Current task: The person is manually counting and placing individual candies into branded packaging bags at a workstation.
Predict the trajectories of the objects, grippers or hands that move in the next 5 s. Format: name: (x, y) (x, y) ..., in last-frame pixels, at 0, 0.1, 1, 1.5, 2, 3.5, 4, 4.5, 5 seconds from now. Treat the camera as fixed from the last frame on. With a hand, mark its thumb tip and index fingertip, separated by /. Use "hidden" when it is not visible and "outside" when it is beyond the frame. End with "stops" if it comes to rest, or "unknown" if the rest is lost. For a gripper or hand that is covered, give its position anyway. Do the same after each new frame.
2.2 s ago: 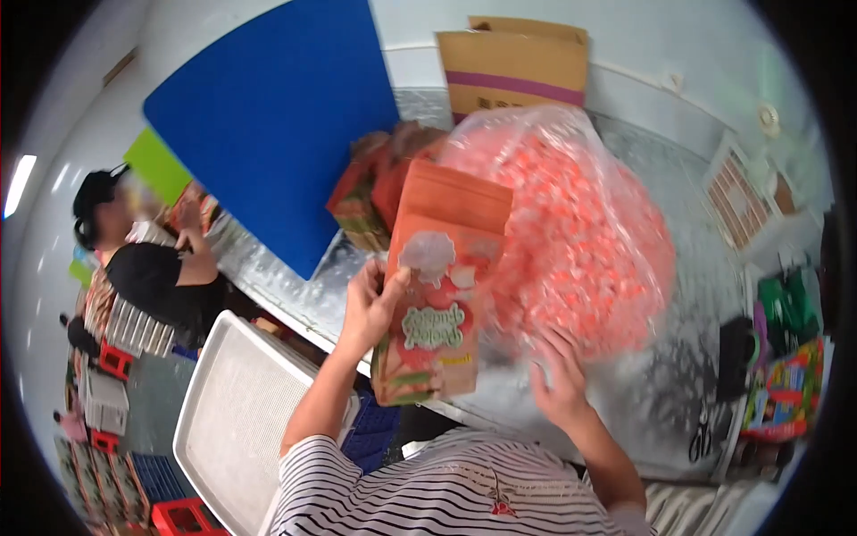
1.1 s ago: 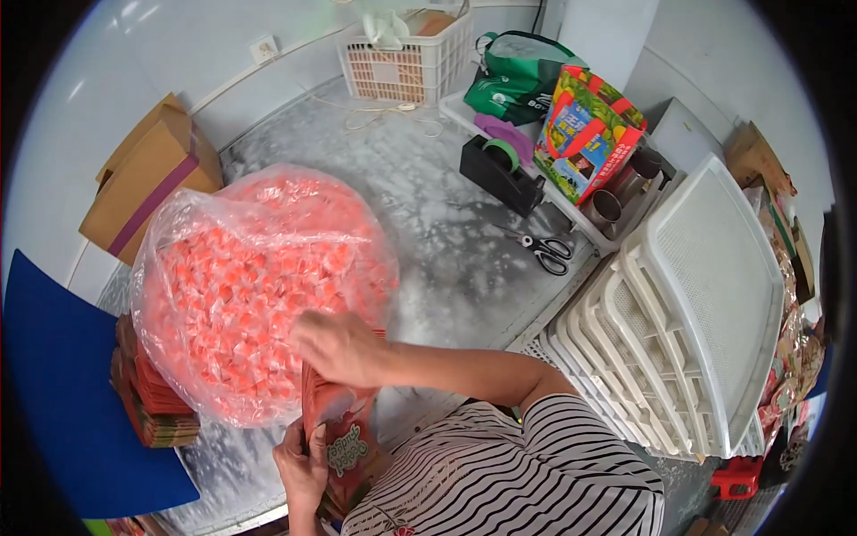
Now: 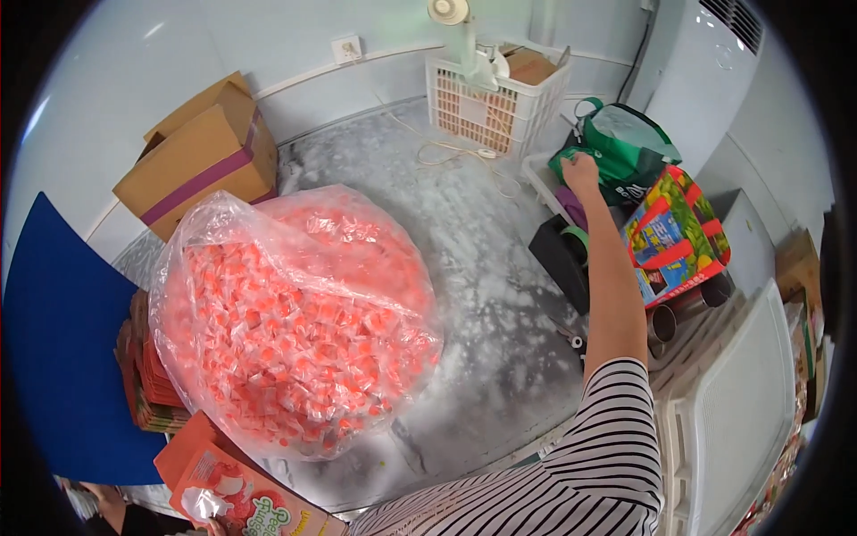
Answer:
stack of orange printed pouches: (241, 496) (248, 501) (243, 471) (225, 476) stops
single orange printed pouch: hidden hidden hidden hidden hidden (328, 498) (334, 491) (323, 499) (311, 504)
left hand: (211, 521)/(216, 517) (207, 516)/(211, 509) (225, 499)/(227, 492) (217, 500)/(206, 510) (243, 501)/(244, 503) (372, 494)/(370, 496) (297, 490)/(272, 485) (337, 516)/(320, 492) (345, 524)/(333, 506)
right hand: (563, 157)/(571, 156) (561, 157)/(571, 154) (424, 386)/(414, 378) (401, 428)/(393, 420) (366, 466)/(359, 457) (360, 479)/(364, 475) (361, 462)/(347, 468) (355, 502)/(353, 493) (362, 511)/(358, 508)

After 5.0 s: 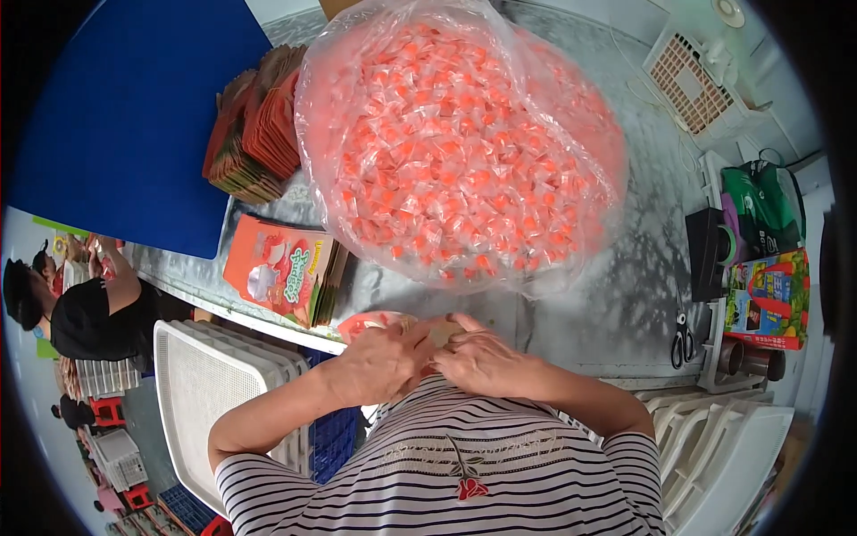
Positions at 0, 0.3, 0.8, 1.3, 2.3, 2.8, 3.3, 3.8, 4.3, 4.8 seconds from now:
single orange printed pouch: (395, 335) (403, 335) (401, 334) (402, 344) (403, 347) (399, 350) (397, 352) (405, 338) (406, 320) (406, 320)
large clear plastic bag of red candies: (459, 145) (459, 145) (459, 145) (459, 145) (459, 145) (459, 145) (459, 145) (455, 130) (458, 132) (460, 104)
left hand: (426, 373)/(428, 347) (410, 371)/(419, 355) (413, 383)/(430, 363) (414, 366)/(417, 348) (413, 364)/(416, 353) (416, 361)/(413, 352) (416, 364)/(415, 356) (438, 318)/(442, 297) (424, 206)/(393, 148) (434, 141)/(403, 92)
right hand: (447, 366)/(440, 360) (459, 356)/(452, 355) (452, 368)/(453, 345) (474, 295)/(468, 276) (483, 282)/(490, 248) (535, 310)/(537, 288) (503, 337)/(516, 303) (539, 239)/(558, 200) (518, 194)/(550, 140) (524, 131)/(544, 83)

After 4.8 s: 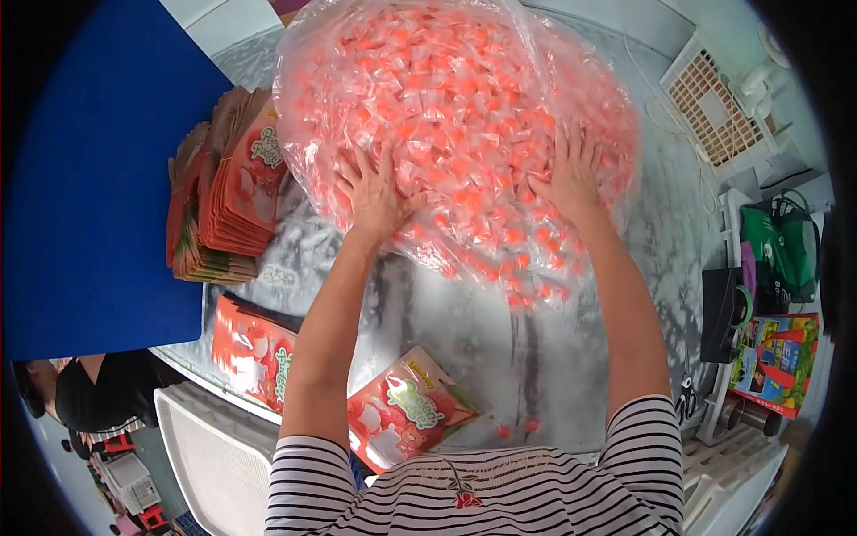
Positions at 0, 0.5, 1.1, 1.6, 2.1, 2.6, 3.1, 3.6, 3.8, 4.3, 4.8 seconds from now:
single orange printed pouch: (406, 410) (406, 410) (406, 410) (406, 410) (406, 410) (395, 413) (392, 421) (380, 424) (378, 423) (390, 450) (399, 475)
large clear plastic bag of red candies: (455, 141) (448, 126) (461, 144) (462, 162) stops
left hand: (425, 199)/(385, 140) (407, 96)/(364, 83) (509, 247)/(493, 213) (496, 164)/(470, 143) (479, 361)/(475, 319) (430, 430)/(416, 398) (425, 437)/(422, 407) (428, 428)/(426, 394) (426, 427)/(429, 395) (411, 453)/(424, 440) (413, 487)/(418, 475)
right hand: (533, 180)/(559, 122) (490, 110)/(495, 89) (536, 259)/(544, 225) (557, 238)/(560, 210) (562, 372)/(586, 327) (533, 322)/(547, 277) (485, 383)/(494, 346) (434, 425)/(443, 411) (435, 412)/(443, 405) (430, 448)/(451, 444) (425, 463)/(435, 453)

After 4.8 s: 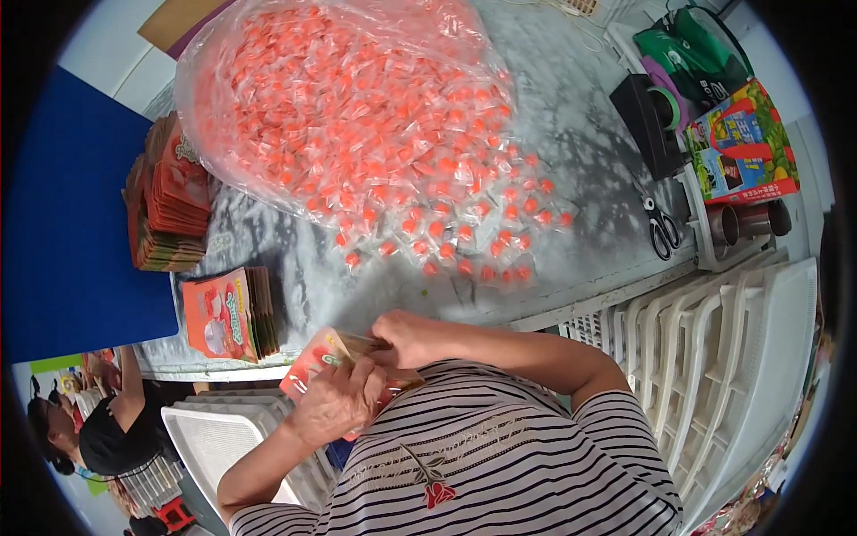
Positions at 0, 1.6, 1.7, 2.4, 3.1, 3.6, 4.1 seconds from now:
single orange printed pouch: (345, 378) (351, 349) (350, 349) (345, 344) (361, 334) (346, 341) (325, 346)
handful of wrapped red candies: (503, 272) (508, 268) (507, 268) (541, 245) (505, 308) (512, 272) (393, 281)
left hand: (368, 392)/(364, 372) (374, 362)/(365, 359) (375, 361)/(366, 358) (380, 349)/(370, 335) (386, 348)/(384, 323) (379, 346)/(368, 335) (391, 357)/(396, 335)
right hand: (372, 360)/(384, 351) (498, 291)/(502, 257) (499, 290)/(502, 258) (514, 247)/(519, 239) (497, 308)/(498, 297) (494, 272)/(497, 268) (377, 297)/(389, 278)

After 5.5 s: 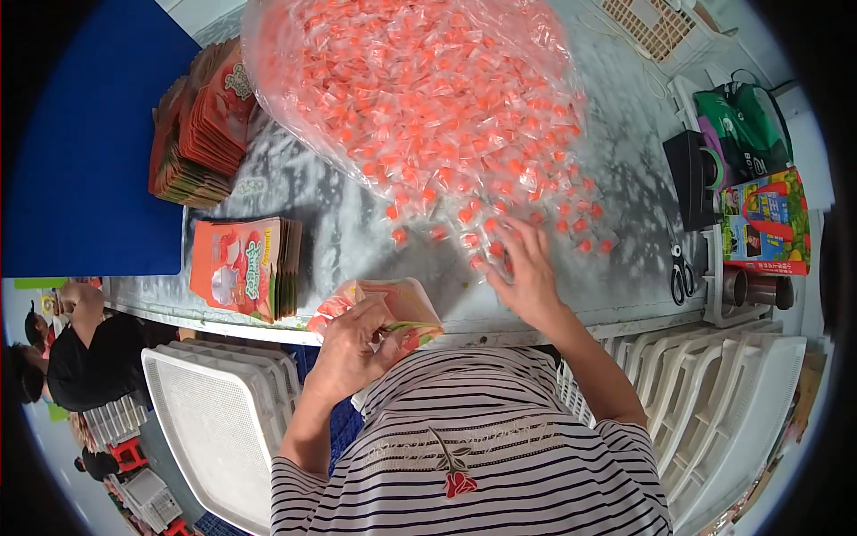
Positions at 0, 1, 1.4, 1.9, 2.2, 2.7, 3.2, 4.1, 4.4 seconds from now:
handful of wrapped red candies: (487, 245) (476, 269) (499, 269) (452, 295) (420, 273) (421, 304) hidden hidden hidden
handful of wrapped red candies: hidden hidden hidden hidden hidden hidden (450, 229) (474, 266) (474, 266)
left hand: (397, 337)/(391, 329) (401, 336)/(395, 326) (400, 335)/(400, 323) (412, 338)/(410, 323) (425, 341)/(433, 322) (411, 342)/(415, 327) (407, 346)/(404, 338) (406, 347)/(408, 328) (401, 351)/(400, 336)
right hand: (489, 265)/(498, 227) (472, 298)/(470, 252) (496, 277)/(496, 263) (440, 294)/(441, 284) (414, 259)/(414, 253) (431, 311)/(421, 293) (437, 250)/(440, 229) (497, 233)/(496, 215) (532, 220)/(535, 206)

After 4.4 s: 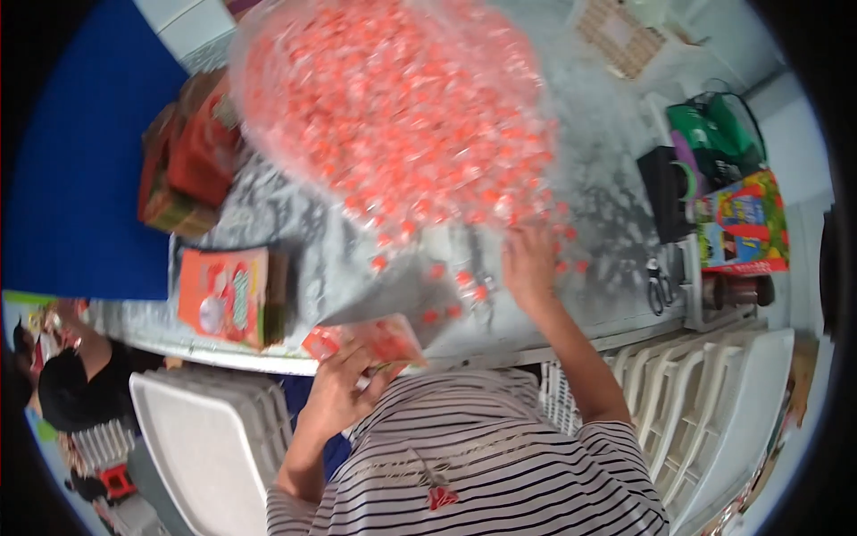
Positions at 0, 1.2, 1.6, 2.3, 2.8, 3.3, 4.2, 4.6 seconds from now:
single orange printed pouch: (364, 344) (361, 348) (363, 341) (343, 340) (342, 343) (347, 341) (350, 342) (361, 340)
handful of wrapped red candies: (455, 292) (445, 297) (467, 278) (391, 315) (390, 313) (390, 314) (404, 309) hidden
left hand: (386, 376)/(384, 362) (386, 375)/(383, 362) (389, 368)/(391, 352) (397, 362)/(395, 349) (399, 362)/(403, 347) (401, 368)/(405, 352) stops
right hand: (508, 246)/(510, 233) (439, 314)/(430, 284) (453, 279)/(453, 268) (396, 325)/(390, 302) (388, 323)/(379, 275) (394, 323)/(396, 273) (411, 334)/(407, 315) (427, 302)/(425, 292)

